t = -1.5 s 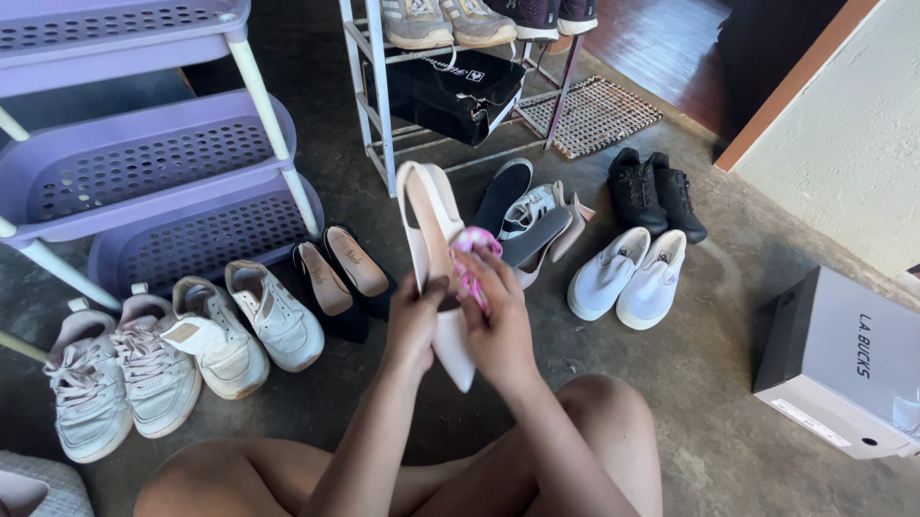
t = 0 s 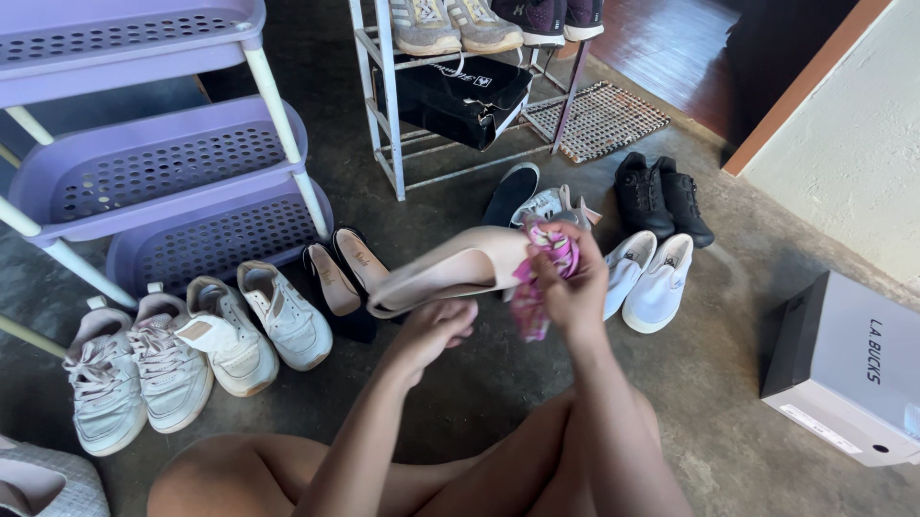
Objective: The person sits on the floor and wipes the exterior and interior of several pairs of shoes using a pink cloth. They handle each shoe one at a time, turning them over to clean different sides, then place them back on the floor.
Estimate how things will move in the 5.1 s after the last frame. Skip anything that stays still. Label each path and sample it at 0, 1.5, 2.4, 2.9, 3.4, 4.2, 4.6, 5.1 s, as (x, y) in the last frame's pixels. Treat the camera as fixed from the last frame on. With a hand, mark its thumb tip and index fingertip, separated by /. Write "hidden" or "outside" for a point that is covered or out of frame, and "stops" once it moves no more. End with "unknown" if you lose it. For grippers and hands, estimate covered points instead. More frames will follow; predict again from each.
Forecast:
cream slingback high heel: (457, 270) (463, 297) (469, 300) (428, 276) (442, 253) (457, 255) (464, 276) (461, 276)
pink checkered cloth: (543, 276) (530, 248) (493, 231) (481, 348) (468, 316) (489, 264) (482, 274) (504, 276)
left hand: (467, 303)/(466, 298) (473, 314)/(463, 300) (475, 309)/(474, 304) (429, 284)/(438, 280) (444, 278)/(438, 261) (452, 306)/(429, 243) (467, 305)/(439, 253) (426, 262)/(437, 243)
right hand: (531, 250)/(541, 231) (533, 236)/(545, 207) (489, 242)/(485, 199) (499, 364)/(462, 324) (480, 343)/(455, 314) (465, 301)/(450, 247) (474, 290)/(450, 258) (472, 310)/(471, 258)

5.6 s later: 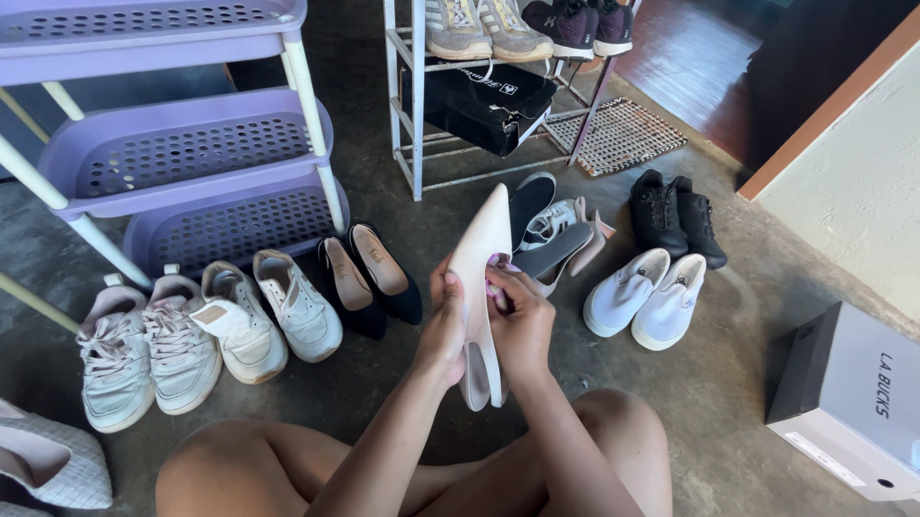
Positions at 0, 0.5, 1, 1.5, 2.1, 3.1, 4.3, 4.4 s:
cream slingback high heel: (479, 287) (480, 296) (477, 292) (469, 289) (445, 264) (431, 236) (461, 254) (468, 259)
pink checkered cloth: (502, 273) (503, 273) (490, 285) (482, 308) (458, 336) (489, 309) (512, 319) (516, 318)
left hand: (447, 274)/(458, 255) (450, 281)/(460, 267) (439, 271)/(454, 259) (427, 277)/(438, 261) (397, 252)/(418, 235) (381, 235)/(416, 229) (485, 273)/(483, 236) (492, 296)/(494, 253)
right hand: (485, 296)/(488, 268) (488, 297)/(492, 279) (486, 323)/(484, 298) (490, 352)/(477, 321) (491, 372)/(453, 337) (496, 343)/(488, 310) (504, 283)/(499, 266) (513, 274)/(504, 262)

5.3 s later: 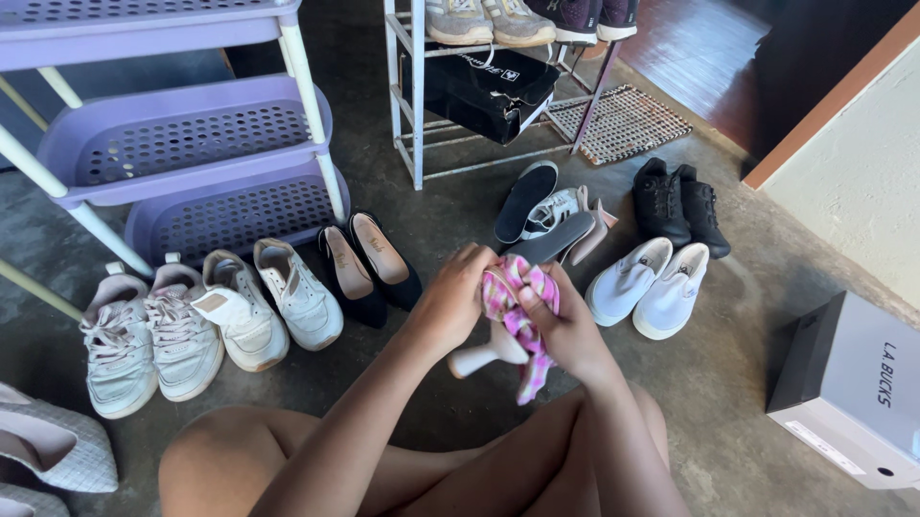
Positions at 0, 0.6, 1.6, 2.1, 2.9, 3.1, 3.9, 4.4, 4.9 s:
cream slingback high heel: (496, 333) (482, 336) (485, 287) (521, 288) (489, 263) (480, 258) (500, 252) (482, 246) (470, 236)
pink checkered cloth: (520, 313) (510, 312) (566, 328) (552, 313) (526, 258) (570, 261) (552, 261) (537, 263) (480, 273)
left hand: (483, 281)/(494, 264) (484, 275)/(489, 269) (434, 237)/(440, 235) (478, 294)/(475, 263) (486, 290)/(480, 258) (489, 309)/(456, 262) (496, 317)/(483, 265) (489, 309)/(466, 254) (456, 279)/(453, 247)
right hand: (523, 292)/(520, 281) (509, 292)/(520, 249) (602, 303)/(589, 291) (567, 266)/(568, 260) (503, 273)/(533, 242) (567, 277)/(579, 236) (512, 266)/(514, 225) (486, 275)/(487, 237) (474, 308)/(460, 268)

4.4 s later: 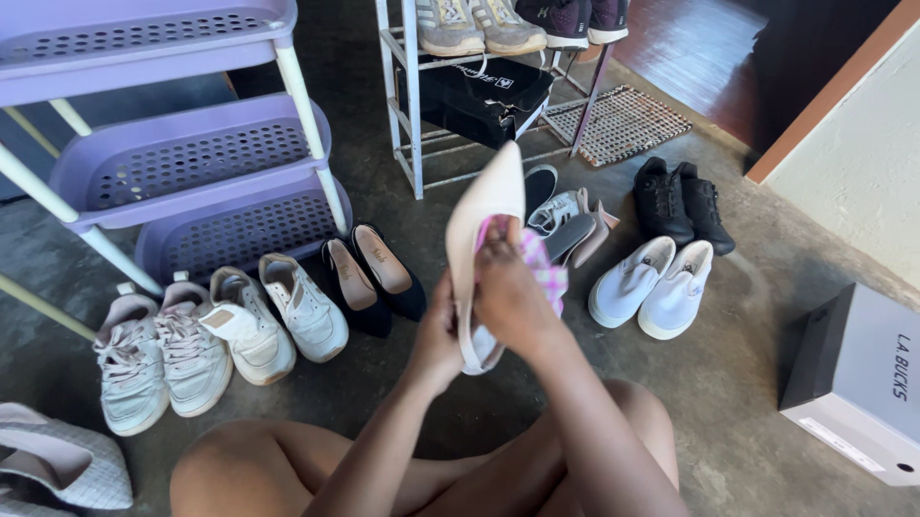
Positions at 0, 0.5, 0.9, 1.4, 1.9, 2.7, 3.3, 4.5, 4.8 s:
cream slingback high heel: (480, 251) (470, 241) (432, 218) (465, 214) (442, 231) (510, 268) (517, 271) (494, 285) (496, 273)
pink checkered cloth: (535, 266) (478, 278) (535, 291) (464, 284) (520, 320) (553, 251) (561, 246) (528, 246) (561, 233)
left hand: (489, 313)/(465, 259) (456, 284)/(453, 253) (420, 241)/(430, 227) (442, 239)/(466, 245) (409, 235)/(453, 234) (522, 302)/(516, 284) (522, 315)/(506, 279) (492, 322)/(469, 280) (491, 307)/(472, 285)
right hand: (485, 279)/(485, 242) (473, 312)/(459, 273) (538, 278)/(535, 239) (472, 318)/(451, 261) (533, 317)/(533, 271) (540, 259)/(560, 229) (549, 257)/(577, 216) (504, 276)/(482, 250) (572, 212)/(568, 173)

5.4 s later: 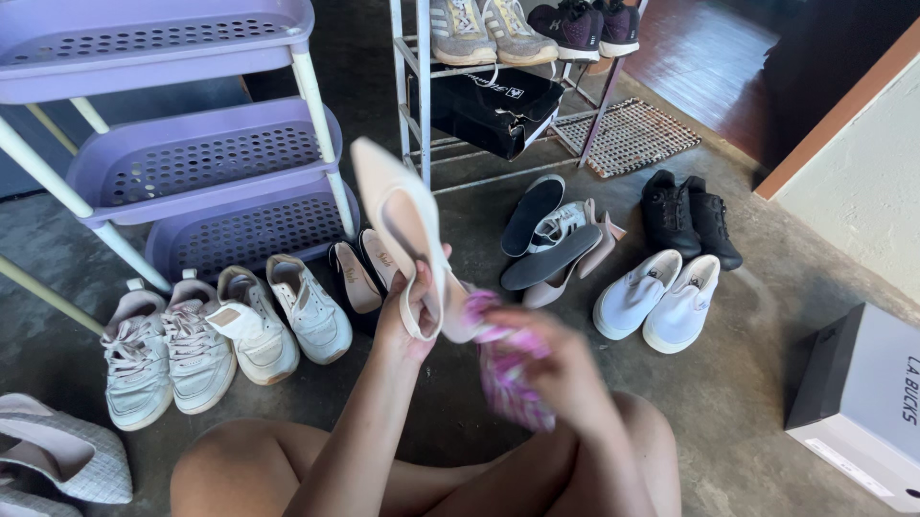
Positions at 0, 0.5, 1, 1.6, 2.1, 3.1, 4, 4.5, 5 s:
cream slingback high heel: (410, 241) (433, 260) (456, 262) (432, 284) (477, 308) (285, 275) outside outside outside
pink checkered cloth: (510, 359) (490, 287) (488, 370) (489, 391) (584, 333) (379, 395) outside outside (93, 505)
left hand: (423, 267)/(432, 248) (454, 275)/(465, 258) (443, 279)/(461, 260) (462, 306)/(455, 288) (419, 319)/(438, 291) (353, 328)/(304, 300) outside outside outside
right hand: (515, 358)/(495, 312) (478, 317)/(466, 287) (517, 323)/(509, 299) (513, 314)/(486, 320) (558, 295)/(564, 255) (389, 322)/(379, 321) (79, 511)/(76, 512) (101, 503)/(99, 502) (92, 472)/(95, 467)

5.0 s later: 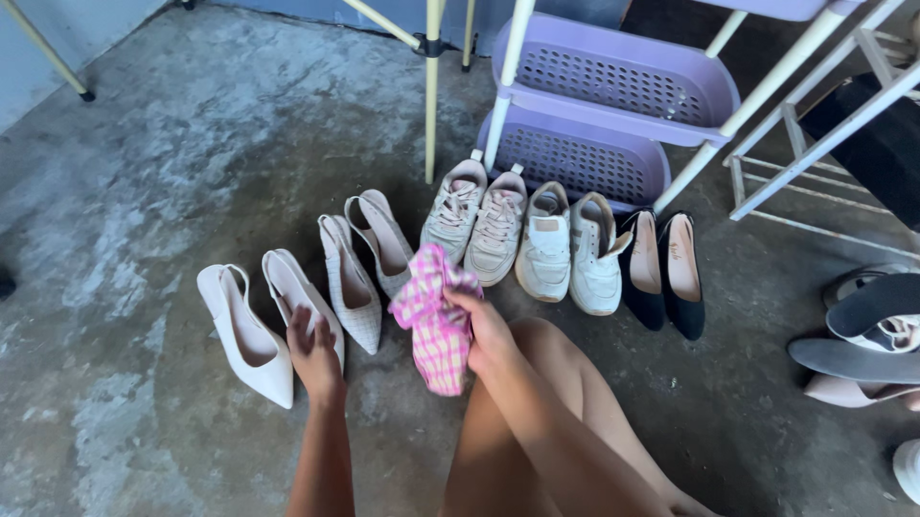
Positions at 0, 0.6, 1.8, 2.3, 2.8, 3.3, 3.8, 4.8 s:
cream slingback high heel: (302, 304) (317, 322) hidden hidden hidden hidden hidden hidden
pink checkered cloth: (436, 316) (586, 295) outside outside outside outside outside outside
blush pink slingback high heel: (855, 391) (855, 391) (892, 395) (861, 402) (896, 407) outside outside outside
gray insole: (855, 360) (855, 360) (855, 360) (855, 360) (900, 359) outside stops
left hand: (321, 321)/(302, 308) (504, 247)/(504, 229) (900, 420)/(886, 399) (834, 430)/(854, 401) (891, 433)/(884, 413) outside outside/(909, 379) (907, 429)/(909, 381)
right hand: (447, 293)/(446, 290) (626, 236)/(618, 212) outside outside outside outside outside outside

